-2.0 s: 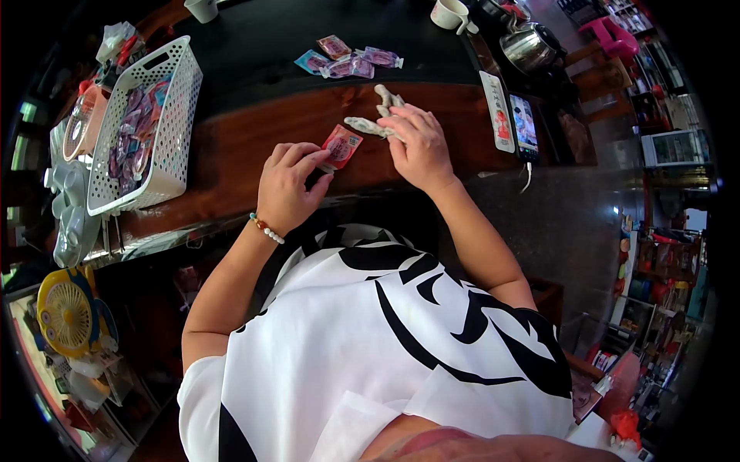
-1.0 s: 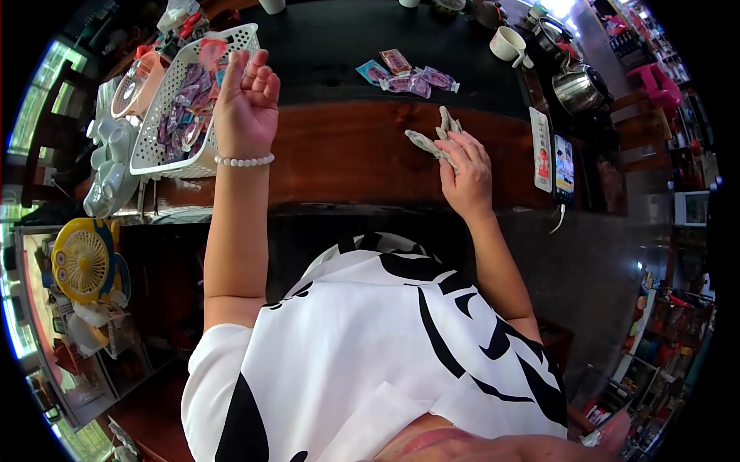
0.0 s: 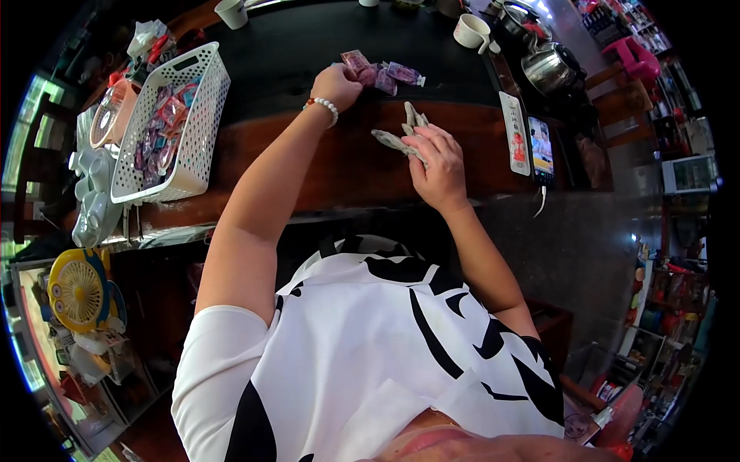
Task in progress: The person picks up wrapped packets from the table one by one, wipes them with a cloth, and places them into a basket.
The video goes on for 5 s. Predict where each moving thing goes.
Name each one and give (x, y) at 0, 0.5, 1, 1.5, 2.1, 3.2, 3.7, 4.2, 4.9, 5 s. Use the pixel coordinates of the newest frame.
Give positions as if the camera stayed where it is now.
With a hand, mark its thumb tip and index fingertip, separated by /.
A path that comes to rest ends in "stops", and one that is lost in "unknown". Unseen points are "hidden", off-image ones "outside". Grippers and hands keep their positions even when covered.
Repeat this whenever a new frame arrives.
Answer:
off-white wiping cloth: (405, 134) (420, 130) (348, 138) (343, 140) (355, 139) (413, 142) (421, 137) (361, 137) (385, 149) (372, 146)
purple wrapped packet: (365, 76) (367, 145) hidden hidden hidden (370, 133) (363, 154) (351, 161) stops
left hand: (358, 90)/(351, 85) (345, 166)/(348, 156) (346, 184)/(352, 171) (337, 181)/(336, 172) (334, 177)/(333, 167) (358, 149)/(352, 143) (347, 191)/(353, 177) (343, 190)/(347, 181) (333, 187)/(344, 173) (334, 188)/(345, 176)
right hand: (414, 154)/(407, 139) (428, 142)/(425, 127) (363, 156)/(355, 145) (356, 164)/(347, 155) (363, 170)/(353, 152) (419, 154)/(416, 142) (430, 147)/(428, 137) (368, 154)/(364, 139) (392, 169)/(383, 148) (382, 171)/(369, 149)

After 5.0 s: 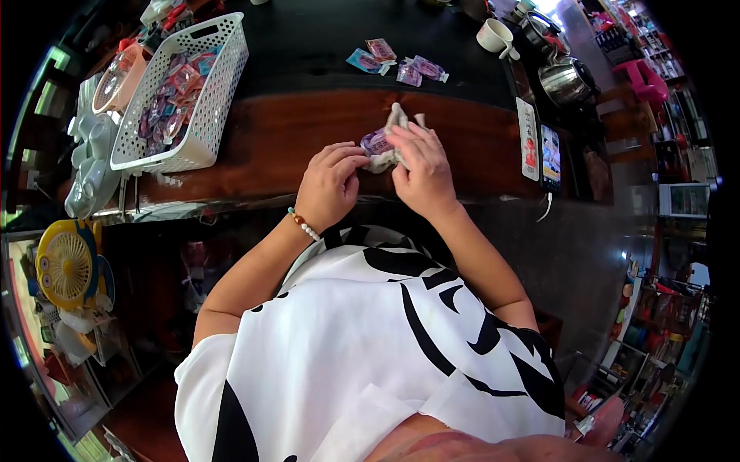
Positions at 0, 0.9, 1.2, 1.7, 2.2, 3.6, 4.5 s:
off-white wiping cloth: (394, 134) (385, 155) (430, 139) (431, 141) (430, 139) (434, 137) (369, 131)
purple wrapped packet: (377, 142) (375, 140) (386, 140) (332, 76) hidden hidden hidden
blue wrapped packet: (364, 61) (364, 61) (364, 61) (364, 61) (364, 61) (370, 138) (356, 140)
left hand: (351, 172)/(364, 161) (354, 162)/(362, 150) (376, 144)/(365, 124) (329, 92)/(320, 95) (343, 77)/(337, 69) (344, 172)/(355, 151) (339, 172)/(343, 164)
right hand: (401, 161)/(391, 136) (404, 181)/(390, 166) (439, 154)/(432, 134) (439, 156)/(432, 135) (439, 156)/(433, 136) (440, 150)/(433, 134) (378, 158)/(368, 127)

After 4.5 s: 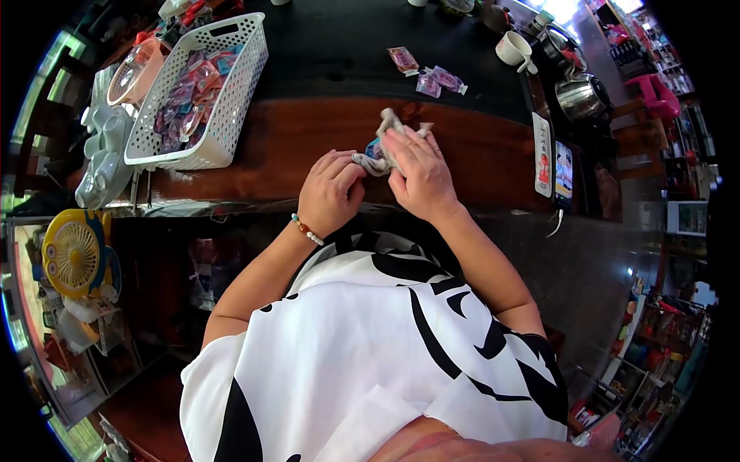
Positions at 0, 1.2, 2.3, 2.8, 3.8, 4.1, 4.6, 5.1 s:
off-white wiping cloth: (387, 141) (444, 146) (388, 139) (401, 146) (403, 161) (442, 147) stops
blue wrapped packet: (375, 149) (389, 146) (378, 146) (383, 148) (388, 142) (398, 148) (287, 53) hidden
left hand: (355, 180)/(360, 172) (379, 158)/(365, 142) (368, 180)/(371, 171) (361, 177)/(374, 161) (380, 154)/(374, 136) (387, 156)/(381, 141) (274, 57)/(280, 67) (392, 91)/(384, 73)
right hand: (395, 168)/(387, 137) (444, 156)/(446, 134) (394, 161)/(392, 135) (407, 173)/(400, 144) (414, 184)/(406, 167) (449, 164)/(448, 146) unknown

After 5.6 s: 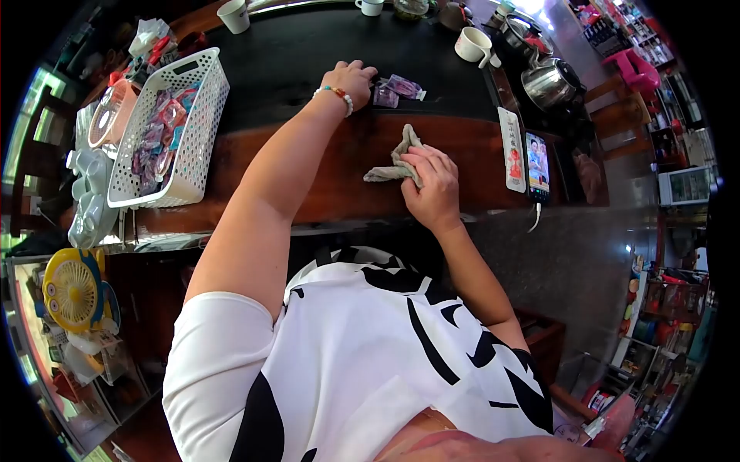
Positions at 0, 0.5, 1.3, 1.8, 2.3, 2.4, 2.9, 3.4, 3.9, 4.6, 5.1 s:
off-white wiping cloth: (400, 161) (399, 160) (376, 159) (327, 169) (332, 167) (332, 168) (351, 171) (356, 169) (380, 173) (385, 170) (342, 168)
orange-pink wrapped packet: hidden hidden (346, 165) (349, 162) (352, 158) (352, 159) (334, 168) (336, 169) (352, 165) (342, 172) (329, 177)
left hand: (363, 86)/(373, 71) (353, 90)/(350, 85) (313, 190)/(324, 177) (308, 191)/(317, 184) (309, 191)/(321, 179) (309, 191)/(320, 180) (309, 190)/(321, 181) (317, 184)/(320, 173) (335, 170)/(328, 158) (331, 203)/(338, 192) (318, 206)/(325, 197)
right hand: (409, 176)/(405, 159) (408, 176)/(405, 158) (394, 173)/(383, 152) (347, 191)/(330, 173) (346, 200)/(330, 180) (350, 201)/(334, 184) (366, 187)/(353, 169) (367, 190)/(358, 166) (392, 189)/(384, 171) (399, 182)/(392, 164) (353, 179)/(344, 158)

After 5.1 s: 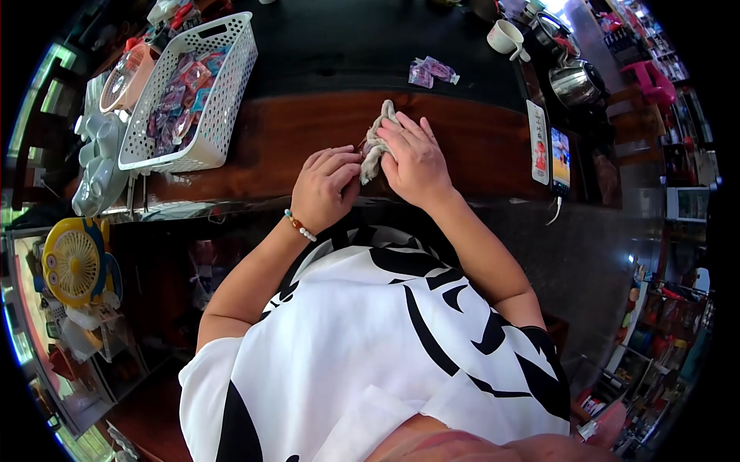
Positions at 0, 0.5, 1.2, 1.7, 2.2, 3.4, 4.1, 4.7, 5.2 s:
off-white wiping cloth: (377, 141) (386, 154) (369, 147) (405, 155) (426, 150) (428, 149) (425, 138) (395, 133) (376, 144)
orange-pink wrapped packet: (365, 148) (372, 145) (377, 144) (380, 143) (376, 137) hidden hidden hidden hidden
purple wrapped packet: (421, 75) (421, 75) (421, 75) (421, 75) (421, 75) (427, 67) (392, 131) (377, 133) (393, 122)
left hand: (350, 178)/(359, 169) (346, 175)/(361, 166) (345, 172)/(353, 155) (373, 155)/(362, 133) (373, 148)/(365, 149) (428, 80)/(408, 74) (373, 159)/(380, 133) (360, 161)/(370, 151) (353, 155)/(362, 136)
right hand: (387, 154)/(380, 132) (402, 169)/(391, 149) (379, 164)/(368, 142) (416, 169)/(414, 149) (434, 161)/(434, 143) (434, 161)/(434, 142) (434, 147)/(436, 128) (405, 152)/(397, 129) (397, 170)/(379, 157)

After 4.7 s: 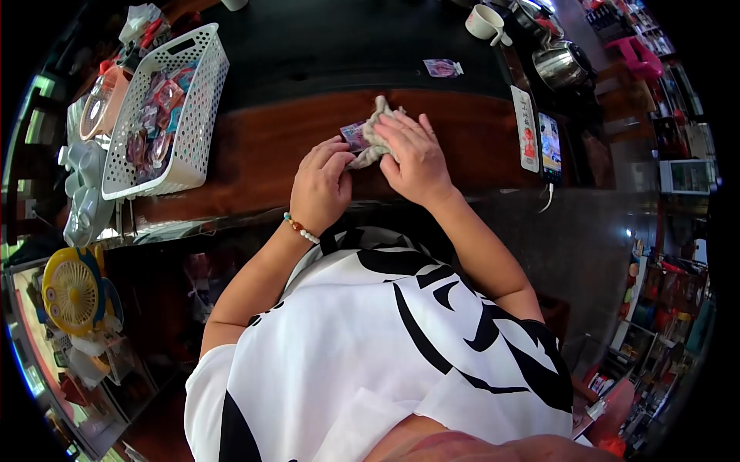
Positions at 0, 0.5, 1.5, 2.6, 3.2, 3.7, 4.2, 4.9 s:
off-white wiping cloth: (375, 134) (356, 147) (404, 138) (383, 149) (359, 155) (387, 158) (410, 145) (411, 146)
purple wrapped packet: (355, 136) (370, 124) (381, 123) (361, 143) (363, 142) (366, 140) (369, 130) hidden
left hand: (340, 167)/(349, 156) (332, 161)/(340, 141) (358, 130)/(353, 125) (341, 171)/(350, 156) (334, 169)/(342, 145) (358, 159)/(356, 130) (367, 144)/(353, 137) (380, 82)/(374, 73)
right hand: (386, 153)/(376, 129) (379, 172)/(359, 161) (417, 150)/(406, 133) (401, 160)/(384, 141) (371, 168)/(357, 144) (401, 176)/(391, 160) (424, 155)/(419, 138) (423, 155)/(419, 138)

